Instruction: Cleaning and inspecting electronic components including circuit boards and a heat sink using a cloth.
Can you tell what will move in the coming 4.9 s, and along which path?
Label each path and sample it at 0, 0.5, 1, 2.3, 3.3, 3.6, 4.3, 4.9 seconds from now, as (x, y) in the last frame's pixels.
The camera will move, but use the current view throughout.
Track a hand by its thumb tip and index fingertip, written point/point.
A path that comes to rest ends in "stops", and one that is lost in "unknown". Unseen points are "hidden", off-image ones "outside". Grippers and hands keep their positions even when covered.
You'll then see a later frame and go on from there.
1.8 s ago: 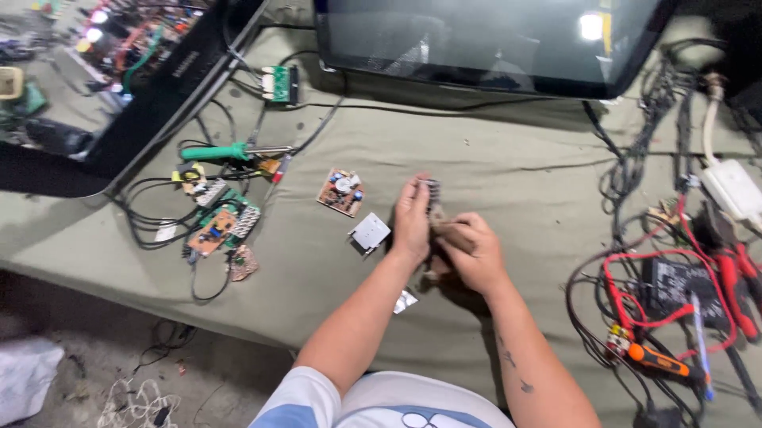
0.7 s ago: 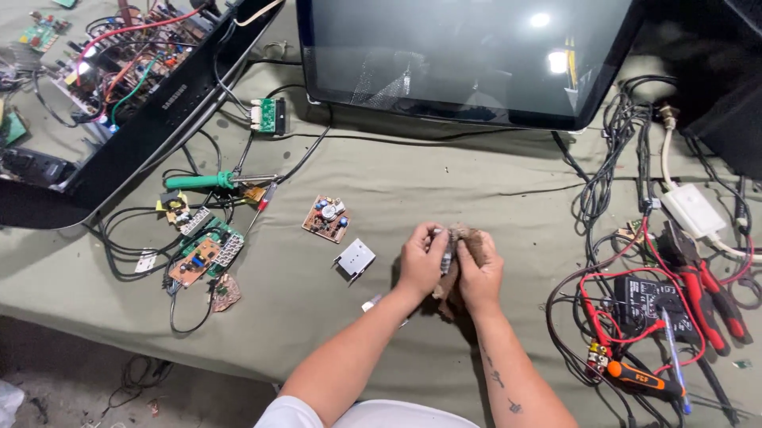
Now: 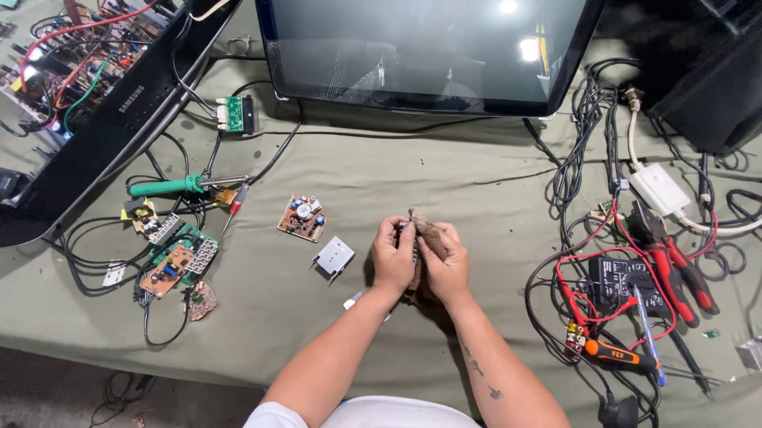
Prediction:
finned aluminium heat sink: (414, 245) (416, 239) (388, 222) (392, 225) (402, 223) (406, 223) (409, 229) (397, 215)
brown cloth: (427, 247) (432, 249) (406, 264) (422, 263) (423, 261) (426, 255) (421, 252) (410, 238)
left hand: (409, 224)/(408, 222) (407, 221)/(407, 219) (377, 208)/(380, 209) (385, 204)/(392, 207) (390, 205)/(410, 198) (392, 206)/(404, 195) (406, 218)/(410, 207) (395, 213)/(394, 202)
right hand: (419, 239)/(418, 232) (437, 234)/(433, 233) (403, 257)/(399, 251) (432, 233)/(428, 228) (431, 239)/(435, 229) (428, 237)/(441, 219) (415, 240)/(415, 227) (407, 249)/(405, 234)

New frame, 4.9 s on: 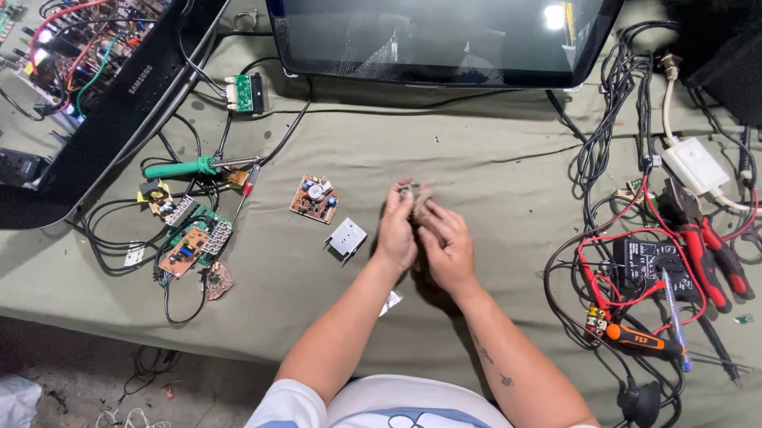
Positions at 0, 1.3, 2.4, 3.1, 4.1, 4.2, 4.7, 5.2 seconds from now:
finned aluminium heat sink: (411, 194) (430, 213) (442, 201) (423, 203) (433, 205) (433, 212) (448, 218) (440, 218)
brown cloth: (424, 218) (441, 271) (448, 260) (460, 249) (441, 263) (449, 261) (457, 259) (456, 262)
left hand: (409, 192)/(408, 181) (447, 214)/(436, 194) (445, 203)/(446, 215) (409, 185)/(431, 181) (441, 207)/(447, 190) (440, 206)/(446, 190) (445, 229)/(461, 200) (440, 224)/(453, 199)
right hand: (421, 229)/(419, 213) (447, 217)/(445, 218) (460, 214)/(471, 214) (483, 200)/(484, 197) (440, 220)/(452, 214) (456, 211)/(459, 215) (455, 209)/(470, 207) (446, 217)/(463, 210)

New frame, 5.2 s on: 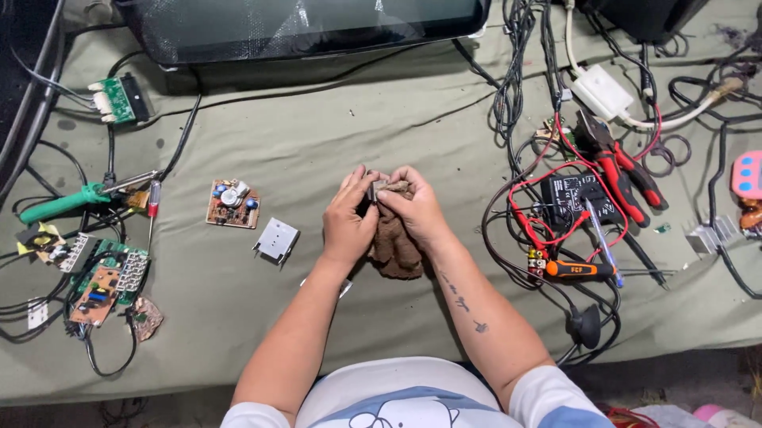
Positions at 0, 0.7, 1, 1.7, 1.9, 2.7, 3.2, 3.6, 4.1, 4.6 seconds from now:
finned aluminium heat sink: (369, 197) (371, 197) (372, 196) (357, 183) (355, 183) (358, 181) (371, 186) (367, 185) (369, 189) (374, 197)
left hand: (372, 203)/(378, 175) (374, 205)/(380, 176) (374, 203)/(379, 177) (344, 183)/(349, 159) (340, 182)/(339, 160) (357, 187)/(346, 155) (361, 185)/(364, 166) (369, 188)/(371, 174) (380, 200)/(371, 172) (389, 207)/(380, 181)
right hand: (376, 195)/(392, 183) (379, 186)/(390, 180) (372, 195)/(386, 176) (402, 172)/(408, 171) (391, 178)/(398, 175) (387, 181)/(383, 183) (385, 185)/(396, 175) (384, 188)/(390, 179) (401, 178)/(400, 176) (394, 188)/(396, 180)

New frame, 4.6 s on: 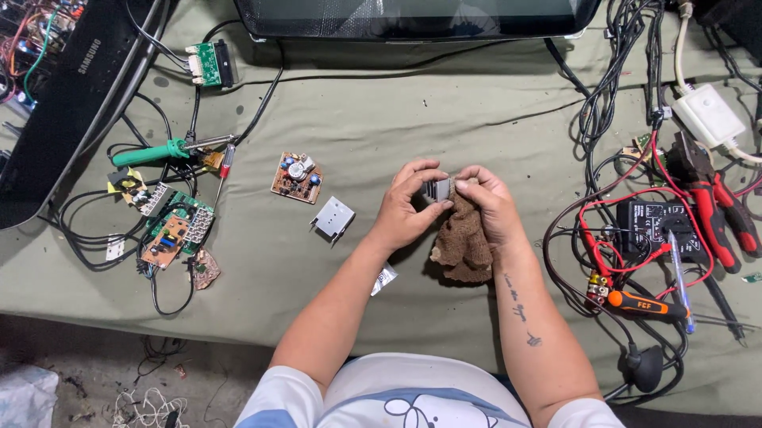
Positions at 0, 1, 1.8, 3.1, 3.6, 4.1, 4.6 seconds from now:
finned aluminium heat sink: (436, 190) (439, 188) (428, 177) stops
brown cloth: (463, 238) (460, 242) (455, 244) (460, 199) stops
long orange circuit board with black cable: (164, 240) (164, 240) (164, 240) (164, 240) (165, 238) (147, 238) (278, 200)
left hand: (450, 203)/(446, 175) (450, 200)/(445, 173) (441, 187)/(431, 162) (401, 193)/(388, 160) (154, 247)/(140, 236) (156, 257)/(141, 258) (276, 223)/(288, 178)
right hand: (458, 184)/(461, 177) (453, 191)/(459, 184) (440, 191)/(449, 184) (472, 169)/(509, 143) (465, 171)/(489, 146) (466, 168)/(488, 148) (471, 166)/(485, 154)

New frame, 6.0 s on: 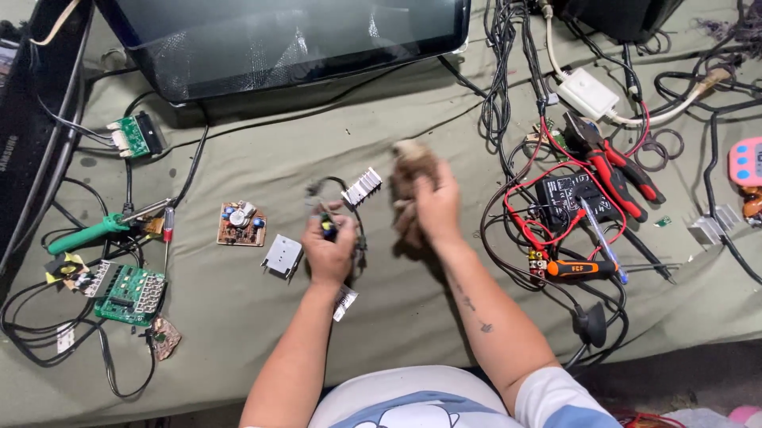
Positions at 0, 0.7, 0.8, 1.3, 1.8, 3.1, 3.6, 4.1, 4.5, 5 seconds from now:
brown cloth: (412, 190) (419, 181) (415, 183) (378, 184) (380, 204) (421, 197) (409, 203) (406, 205) (406, 204) (412, 207)
long orange circuit board with black cable: (321, 220) (136, 253) (142, 252) (128, 270) stops
green circuit board with white connectors: (130, 295) (130, 295) (130, 295) (130, 295) (130, 295) (130, 295) (130, 295) (121, 298) (107, 301) (217, 279)
left hand: (348, 217)/(343, 214) (153, 258)/(127, 246) (157, 261)/(128, 249) (309, 244)/(281, 219) (275, 239)/(251, 228) (255, 240)/(252, 233) (92, 311)/(86, 299) (149, 299)/(125, 294) (97, 299)/(92, 296) (199, 319)/(191, 294)
right hand: (420, 178)/(417, 161) (414, 169)/(431, 155) (417, 171)/(426, 159) (397, 206)/(383, 170) (393, 233)/(383, 194) (418, 199)/(426, 187) (409, 215)/(418, 193) (406, 215)/(416, 196) (407, 215)/(417, 195) (422, 220)/(424, 197)

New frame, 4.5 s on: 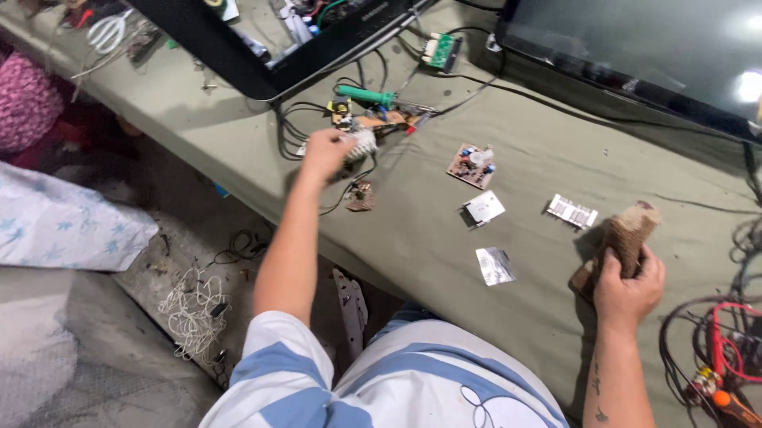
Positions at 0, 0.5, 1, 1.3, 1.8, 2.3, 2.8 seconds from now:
brown cloth: (619, 245) (630, 251) (676, 271) (673, 269) (671, 263) stops
green circuit board with white connectors: (356, 146) (456, 186) (578, 312) stops
small silver foil packet: (494, 265) (494, 265) (494, 265) (499, 272) (507, 282) (481, 217) (423, 165)
left hand: (357, 141)/(350, 136) (427, 202)/(433, 182) (556, 340)/(570, 329) (542, 309)/(561, 268) (505, 286)/(515, 273) (472, 211)/(478, 200) (422, 183)/(421, 166)
right hand: (614, 254)/(637, 245) (629, 267)/(651, 251) (690, 279)/(705, 272) (683, 278)/(697, 271) (675, 270)/(690, 261) (677, 278)/(691, 263) (673, 276)/(688, 261)

